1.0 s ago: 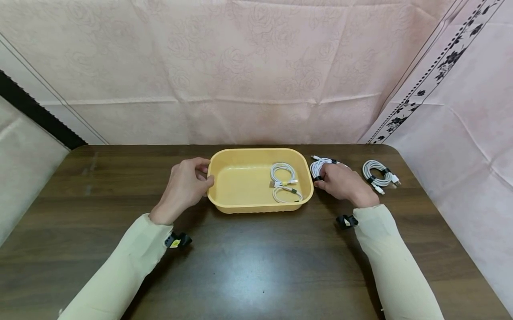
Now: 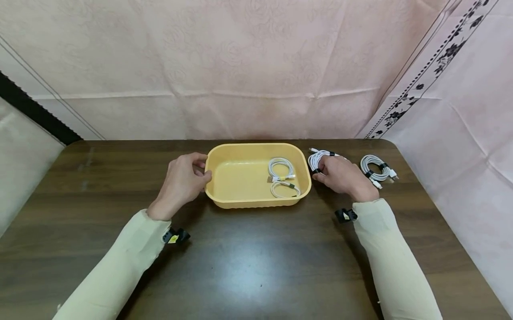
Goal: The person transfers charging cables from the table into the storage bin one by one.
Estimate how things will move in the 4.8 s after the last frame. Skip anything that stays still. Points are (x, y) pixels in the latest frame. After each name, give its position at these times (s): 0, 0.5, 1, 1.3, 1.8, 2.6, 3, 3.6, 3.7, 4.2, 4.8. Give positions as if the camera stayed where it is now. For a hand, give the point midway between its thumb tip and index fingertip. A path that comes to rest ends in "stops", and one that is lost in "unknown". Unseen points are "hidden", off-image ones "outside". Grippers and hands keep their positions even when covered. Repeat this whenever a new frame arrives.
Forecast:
large coiled white charging cable: (328, 164) (330, 162) (330, 158) (331, 156) (332, 155) (332, 153) stops
right hand: (317, 175) (317, 171) (317, 169) (317, 167) (317, 165) (317, 164) stops

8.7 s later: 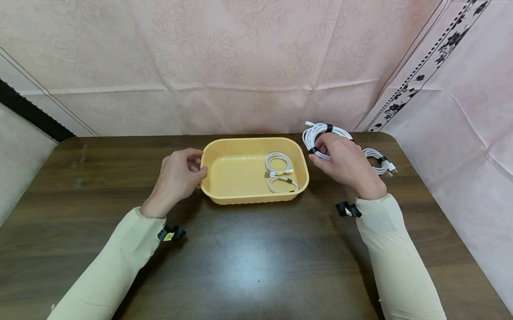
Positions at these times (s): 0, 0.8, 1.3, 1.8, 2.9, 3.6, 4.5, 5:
large coiled white charging cable: (327, 142) (324, 143) (322, 143) (320, 142) (318, 142) (317, 142) stops

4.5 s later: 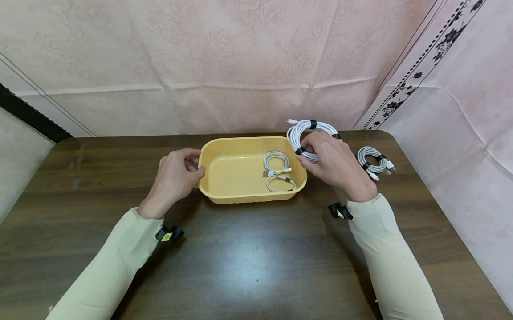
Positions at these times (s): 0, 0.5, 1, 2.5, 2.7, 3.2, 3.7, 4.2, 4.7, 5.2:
large coiled white charging cable: (313, 140) (312, 140) (311, 140) (306, 141) (305, 141) (303, 142) (302, 142) (300, 143) (298, 143) (294, 144)
right hand: (299, 153) (299, 152) (297, 152) (292, 154) (292, 154) (290, 155) (290, 156) (288, 157) (286, 158) (281, 160)

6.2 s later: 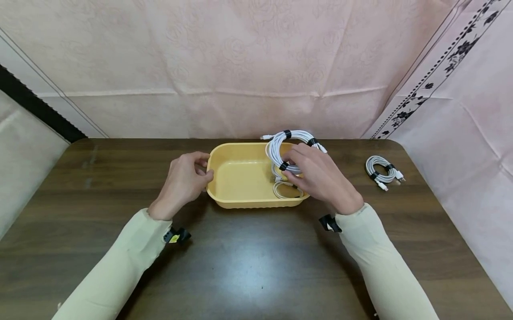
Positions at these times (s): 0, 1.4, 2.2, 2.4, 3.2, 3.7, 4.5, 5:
large coiled white charging cable: (293, 152) (292, 150) (291, 149) (290, 149) (286, 150) (282, 152) (279, 152) (277, 153)
right hand: (282, 168) (280, 164) (279, 163) (278, 164) (274, 166) (272, 168) (269, 171) (268, 172)

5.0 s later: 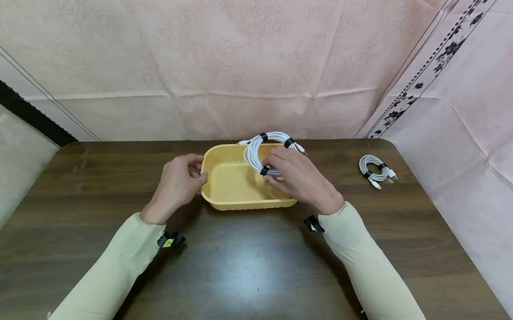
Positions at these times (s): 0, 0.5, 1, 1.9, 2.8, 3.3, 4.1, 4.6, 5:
large coiled white charging cable: (272, 154) (270, 155) (267, 156) (264, 158) (261, 158) (256, 159) (254, 158) (250, 160) (246, 162)
right hand: (263, 173) (261, 174) (258, 175) (256, 176) (252, 176) (249, 177) (246, 178) (243, 180) (240, 182)

